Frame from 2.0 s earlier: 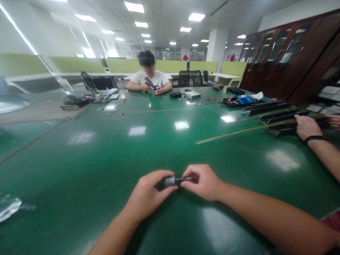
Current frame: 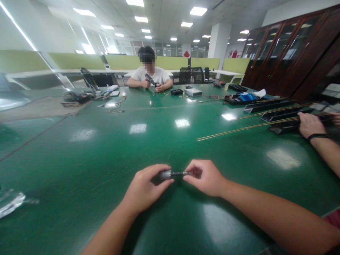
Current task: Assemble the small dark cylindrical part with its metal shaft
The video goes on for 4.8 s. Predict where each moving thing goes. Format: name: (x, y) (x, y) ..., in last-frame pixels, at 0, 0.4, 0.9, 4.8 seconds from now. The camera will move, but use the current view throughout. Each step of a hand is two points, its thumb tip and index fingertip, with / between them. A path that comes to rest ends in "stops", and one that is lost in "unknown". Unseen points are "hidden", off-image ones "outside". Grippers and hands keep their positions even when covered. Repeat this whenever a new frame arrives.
dark cylindrical part with metal shaft: (166, 174) (165, 173) (147, 157) hidden
left hand: (171, 180)/(170, 170) (169, 180)/(169, 169) (153, 159)/(148, 150) unknown
right hand: (185, 179)/(186, 176) (185, 177)/(187, 175) (183, 182)/(185, 179) (180, 203)/(178, 194)

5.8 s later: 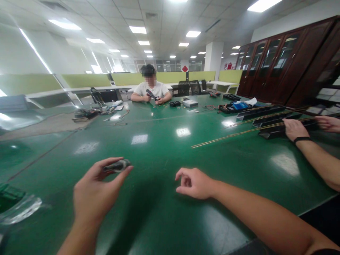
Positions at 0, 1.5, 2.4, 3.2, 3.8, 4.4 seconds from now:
dark cylindrical part with metal shaft: (119, 166) (169, 176) (171, 179) stops
left hand: (130, 165)/(120, 159) (173, 179)/(172, 171) (173, 181)/(175, 176) stops
right hand: (177, 193)/(176, 183) (180, 188)/(182, 185) (181, 183)/(177, 177) (179, 183)/(178, 181) stops

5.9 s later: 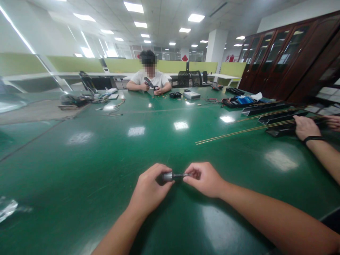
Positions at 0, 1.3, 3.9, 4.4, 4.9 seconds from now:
dark cylindrical part with metal shaft: (168, 176) (129, 166) hidden hidden hidden
left hand: (171, 180)/(171, 174) (131, 165)/(117, 155) unknown
right hand: (185, 180)/(185, 178) (181, 190)/(181, 185) (178, 206)/(179, 202) (179, 207)/(179, 203) (179, 200)/(180, 192)

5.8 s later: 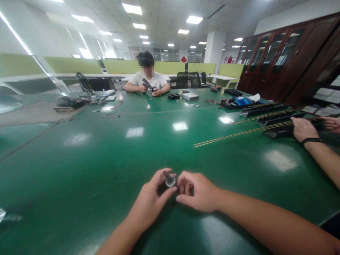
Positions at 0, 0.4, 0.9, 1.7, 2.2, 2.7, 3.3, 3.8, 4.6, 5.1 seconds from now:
dark cylindrical part with metal shaft: (170, 181) (171, 184) (172, 187) (170, 189) (171, 190) (170, 189) stops
left hand: (174, 187)/(173, 172) (173, 190)/(174, 178) (173, 192)/(176, 182) (173, 193)/(176, 185) unknown
right hand: (178, 202)/(179, 191) (179, 202)/(178, 191) (179, 201)/(178, 190) (181, 196)/(178, 185) (182, 194)/(178, 189) stops

